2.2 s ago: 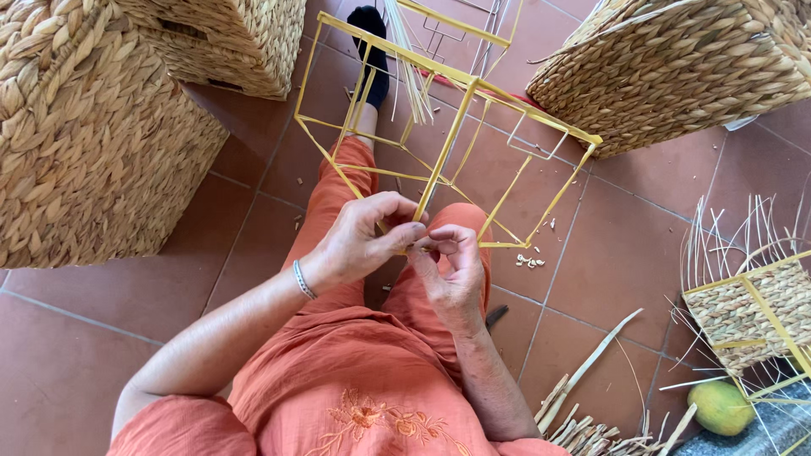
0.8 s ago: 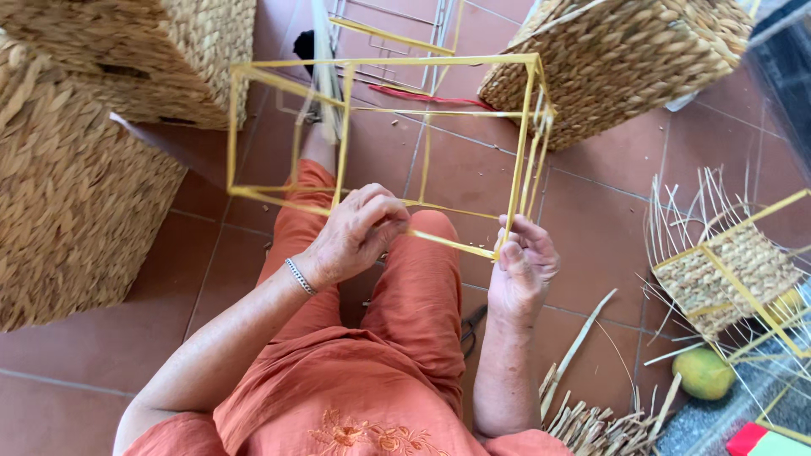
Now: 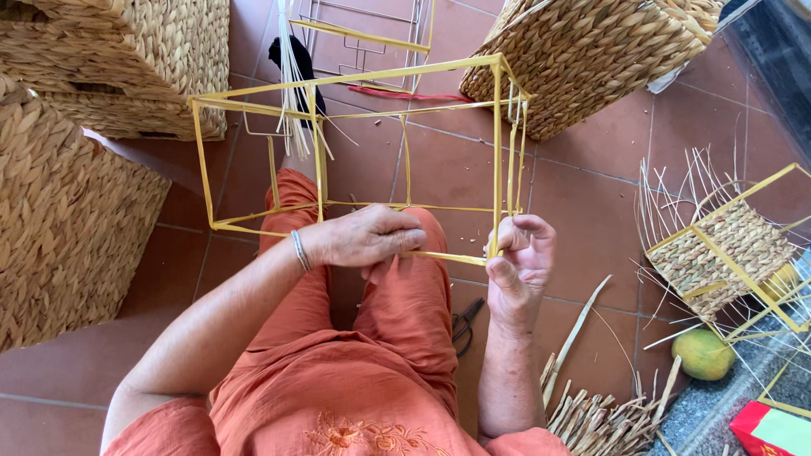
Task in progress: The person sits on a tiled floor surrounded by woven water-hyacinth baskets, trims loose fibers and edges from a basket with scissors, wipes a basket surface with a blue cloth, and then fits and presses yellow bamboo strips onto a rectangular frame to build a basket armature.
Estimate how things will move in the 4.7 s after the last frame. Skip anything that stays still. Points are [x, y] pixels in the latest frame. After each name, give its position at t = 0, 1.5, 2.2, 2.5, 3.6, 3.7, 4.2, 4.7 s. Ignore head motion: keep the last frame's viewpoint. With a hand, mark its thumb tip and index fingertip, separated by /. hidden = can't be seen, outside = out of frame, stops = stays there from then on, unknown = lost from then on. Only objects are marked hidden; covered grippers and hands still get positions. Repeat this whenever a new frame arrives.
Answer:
yellow bamboo-wrapped rectangular basket frame: [367, 158] [382, 160] [381, 149] [379, 154] [397, 177] [395, 186] [371, 216] [375, 219]
left hand: [417, 247]/[410, 257] [437, 263]/[437, 257] [432, 263]/[446, 248] [461, 257]/[468, 230] [406, 281]/[401, 277] [409, 290]/[397, 287] [390, 310]/[378, 308] [389, 309]/[389, 293]
right hand: [492, 263]/[519, 219] [480, 268]/[464, 247] [467, 250]/[471, 247] [485, 239]/[486, 237] [564, 263]/[554, 273] [551, 259]/[541, 268] [490, 209]/[496, 198] [415, 210]/[417, 201]

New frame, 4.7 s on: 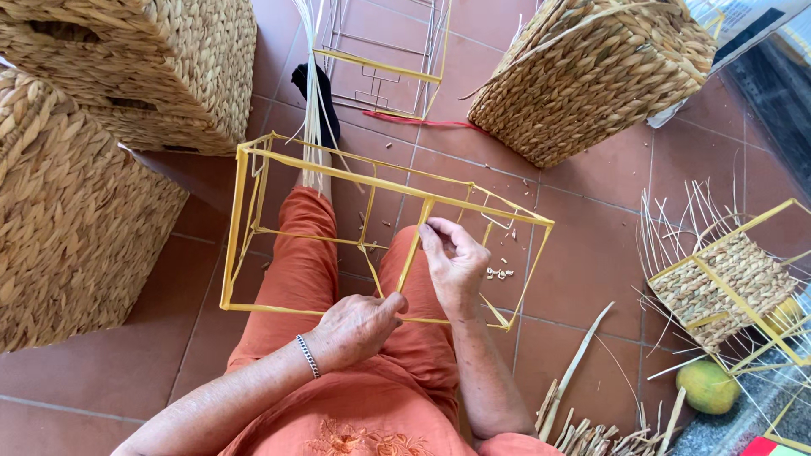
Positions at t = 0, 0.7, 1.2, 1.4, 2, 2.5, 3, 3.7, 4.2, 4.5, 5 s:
yellow bamboo-wrapped rectangular basket frame: [387, 234] [378, 239] [361, 234] [357, 228] [328, 214] [336, 202] [379, 205] [377, 233] [383, 241] [385, 236] [375, 205]
left hand: [396, 323]/[396, 307] [394, 320]/[396, 313] [396, 306]/[388, 287] [390, 301]/[379, 276] [341, 270]/[335, 267] [357, 271]/[348, 262] [187, 261]/[175, 240] [278, 237]/[303, 222] [322, 262]/[329, 257] [302, 262]/[308, 263] [260, 259]/[256, 242]
right hand: [426, 227]/[428, 219] [413, 186]/[420, 207] [396, 193]/[384, 190] [380, 191]/[374, 183] [323, 198]/[324, 183] [338, 231]/[336, 221] [400, 225]/[397, 236] [439, 264]/[430, 273] [446, 283]/[436, 291] [440, 271]/[429, 278] [421, 228]/[410, 230]

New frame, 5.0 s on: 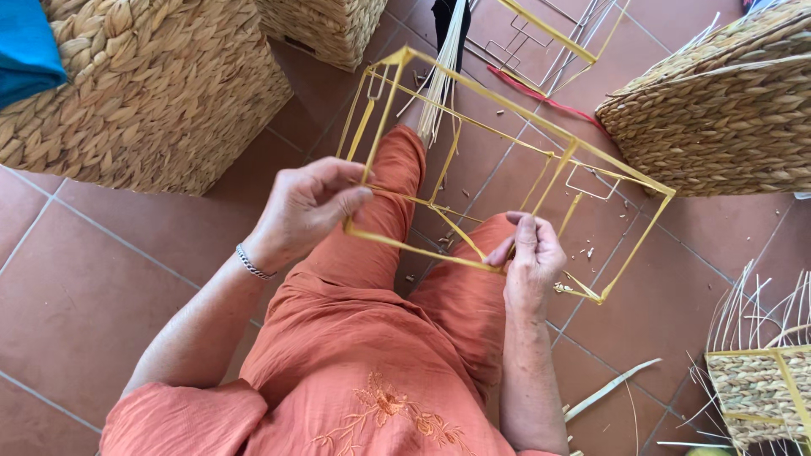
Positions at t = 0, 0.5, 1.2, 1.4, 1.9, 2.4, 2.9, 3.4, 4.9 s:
yellow bamboo-wrapped rectangular basket frame: [497, 180] [493, 164] [482, 156] [475, 173] [470, 208] [475, 202] [479, 209] [476, 219] [450, 226]
left hand: [368, 193]/[368, 174] [376, 218]/[354, 221] [366, 223]/[355, 219] [356, 251]/[340, 253] [345, 203]/[348, 174] [348, 200]/[351, 194] [368, 250]/[371, 236] [369, 257]/[366, 249] [385, 263]/[385, 249]
right hand: [527, 219]/[512, 217] [498, 209]/[500, 187] [455, 245]/[465, 241] [447, 263]/[451, 256] [428, 298]/[433, 271] [446, 293]/[471, 252] [471, 278]/[485, 265] [461, 262]/[469, 246] [425, 253]/[424, 232]

